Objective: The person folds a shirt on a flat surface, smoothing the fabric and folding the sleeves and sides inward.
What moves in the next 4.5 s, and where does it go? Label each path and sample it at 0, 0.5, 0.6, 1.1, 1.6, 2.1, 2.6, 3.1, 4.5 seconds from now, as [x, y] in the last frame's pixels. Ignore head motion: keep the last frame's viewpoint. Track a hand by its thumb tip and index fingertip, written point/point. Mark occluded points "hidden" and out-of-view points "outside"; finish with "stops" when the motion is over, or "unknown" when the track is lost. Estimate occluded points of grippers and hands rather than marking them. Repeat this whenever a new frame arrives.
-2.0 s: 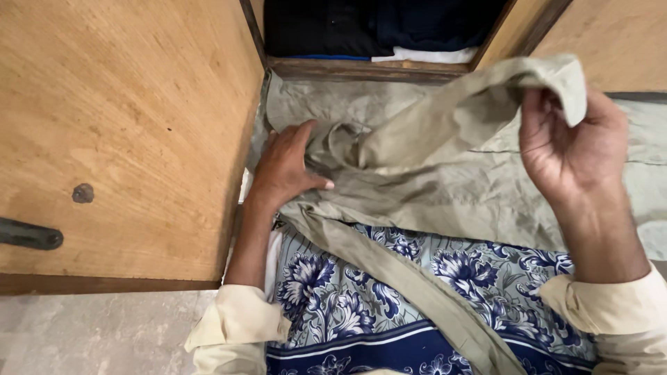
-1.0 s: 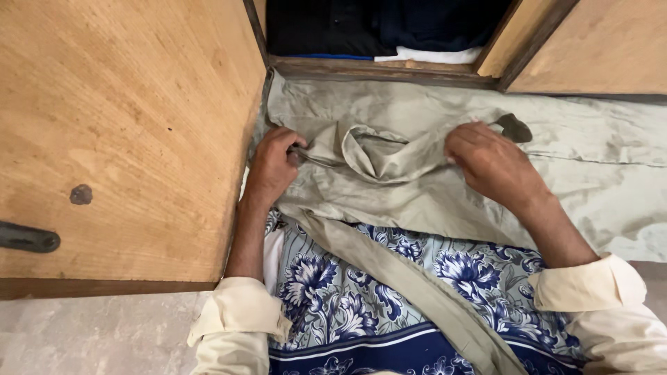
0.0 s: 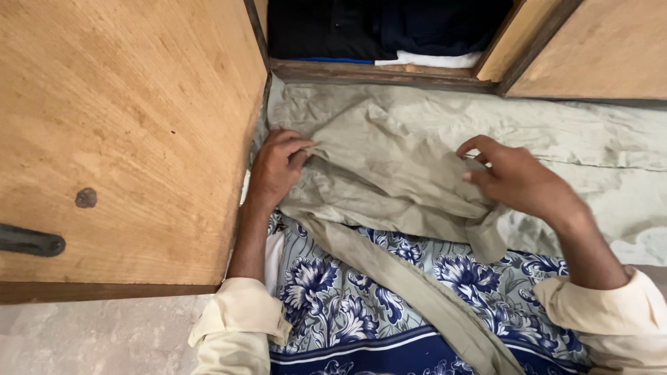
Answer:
olive green long-sleeved shirt: [469, 175] [478, 167] [478, 170] [478, 167] [478, 170] [480, 165] [478, 166] [473, 168] [486, 164]
left hand: [306, 156]/[312, 141] [279, 138]/[297, 119] [282, 142]/[302, 120] [285, 150]/[309, 125] [286, 98]/[301, 87] [301, 134]/[311, 122] [334, 130]/[328, 118] [331, 82]/[319, 76] [333, 77]/[322, 84]
right hand: [463, 176]/[465, 154] [437, 234]/[445, 208] [410, 253]/[415, 218] [465, 209]/[457, 216] [501, 129]/[510, 81] [521, 191]/[524, 186] [504, 66]/[509, 73] [502, 81]/[516, 72] [417, 122]/[437, 124]

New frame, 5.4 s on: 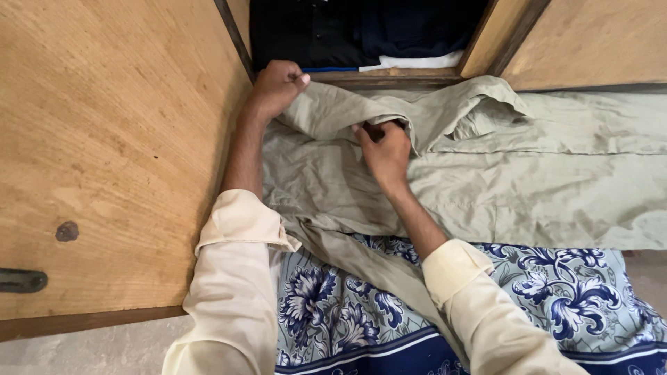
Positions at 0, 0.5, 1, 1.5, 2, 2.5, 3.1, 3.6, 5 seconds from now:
olive green long-sleeved shirt: [469, 167] [468, 164] [464, 166] [460, 166] [463, 164] [462, 163] [461, 163] [468, 163] [454, 171]
left hand: [308, 79]/[302, 86] [303, 98]/[294, 100] [302, 103]/[290, 105] [281, 113]/[288, 106] [303, 105]/[295, 108] [303, 106]/[297, 107] [308, 91]/[309, 84] [357, 155]/[373, 132] [357, 175]/[334, 135]
right hand: [358, 127]/[370, 127] [340, 161]/[340, 171] [343, 198]/[347, 196] [452, 118]/[471, 107] [474, 117]/[509, 90] [533, 92]/[533, 82] [529, 126]/[550, 89] [522, 119]/[553, 87] [550, 115]/[568, 106]

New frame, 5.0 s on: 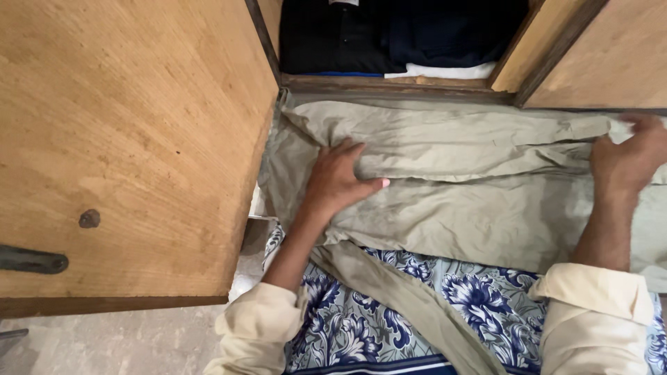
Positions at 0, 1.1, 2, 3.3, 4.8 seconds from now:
left hand: [382, 183]/[361, 140] [316, 102]/[309, 98] [315, 98]/[315, 99] [331, 137]/[341, 122] [308, 95]/[305, 92]
right hand: [596, 133]/[617, 124] [476, 105]/[471, 95] [365, 167]/[380, 181] [406, 162]/[408, 172] [471, 136]/[493, 100]

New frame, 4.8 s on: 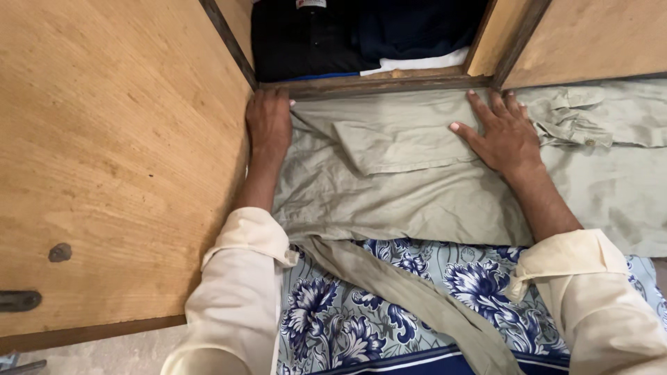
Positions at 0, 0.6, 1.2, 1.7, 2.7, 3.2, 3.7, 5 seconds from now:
left hand: [288, 100]/[284, 98] [303, 132]/[301, 135] [289, 104]/[293, 105] [293, 104]/[281, 94] [322, 92]/[318, 92] [350, 113]/[352, 101] [364, 154]/[353, 119] [337, 133]/[323, 103]
right hand: [452, 129]/[471, 91] [400, 144]/[402, 116] [379, 171]/[373, 161] [376, 174]/[362, 158] [449, 123]/[460, 93] [453, 121]/[472, 91] [457, 116]/[486, 88] [444, 127]/[473, 94]

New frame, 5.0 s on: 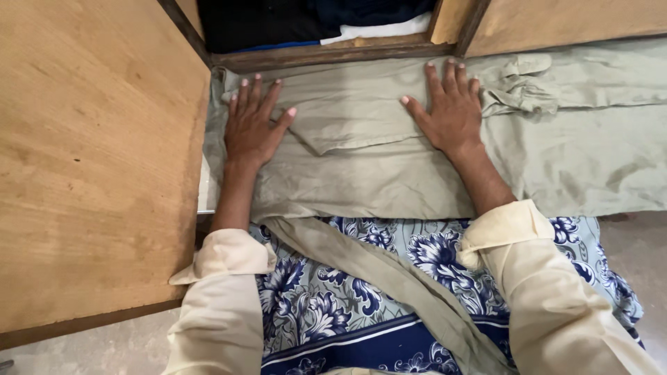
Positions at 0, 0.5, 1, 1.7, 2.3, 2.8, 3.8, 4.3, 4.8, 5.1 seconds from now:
olive green long-sleeved shirt: [443, 144] [440, 148] [429, 150] [407, 175] [418, 160] [422, 158] [425, 158] [443, 153] [447, 148] [441, 146]
left hand: [295, 111]/[278, 80] [271, 111]/[254, 80] [334, 292]/[328, 255] [231, 302]/[247, 283] [241, 261]/[243, 259] [225, 270]/[229, 264] [256, 334]/[235, 310] [316, 260]/[313, 207] [302, 238]/[303, 208] [297, 237]/[305, 222]
right hand: [405, 101]/[433, 64] [400, 101]/[426, 67] [397, 102]/[422, 70] [397, 101]/[421, 69] [329, 181]/[326, 149] [328, 187]/[320, 149] [327, 187]/[320, 151] [371, 218]/[354, 169] [527, 226]/[510, 163] [580, 222]/[563, 170]

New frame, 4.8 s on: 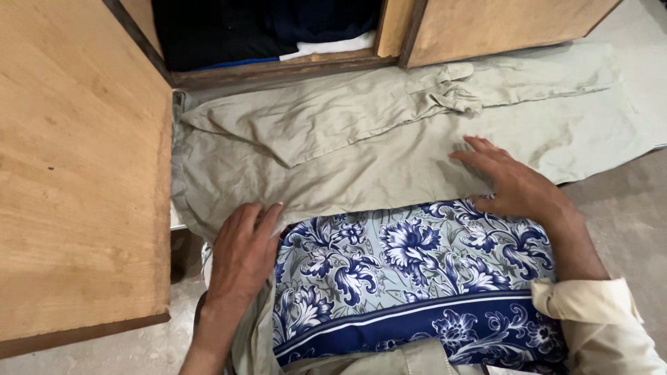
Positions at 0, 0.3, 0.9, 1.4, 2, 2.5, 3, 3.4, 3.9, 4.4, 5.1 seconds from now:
olive green long-sleeved shirt: [401, 141] [396, 140] [401, 142] [396, 121] [398, 116] [382, 128] [375, 134] [366, 131] [375, 129] [381, 127] [391, 125]
left hand: [277, 236]/[276, 206] [272, 235]/[279, 219] [241, 263]/[260, 225] [236, 135]/[243, 122] [225, 137]/[235, 117] [197, 216]/[204, 178] [210, 199]/[198, 190] [206, 204]/[196, 194] [222, 164]/[234, 125] [233, 124]/[239, 124] [257, 146]/[253, 138]
right hand: [474, 205]/[453, 152] [515, 198]/[496, 155] [609, 176]/[588, 156] [575, 83]/[580, 85] [495, 115]/[504, 95] [396, 189]/[390, 167] [371, 176]/[352, 182] [361, 75]/[365, 59] [371, 119]/[374, 104] [383, 109]/[388, 90] [440, 187]/[397, 146]

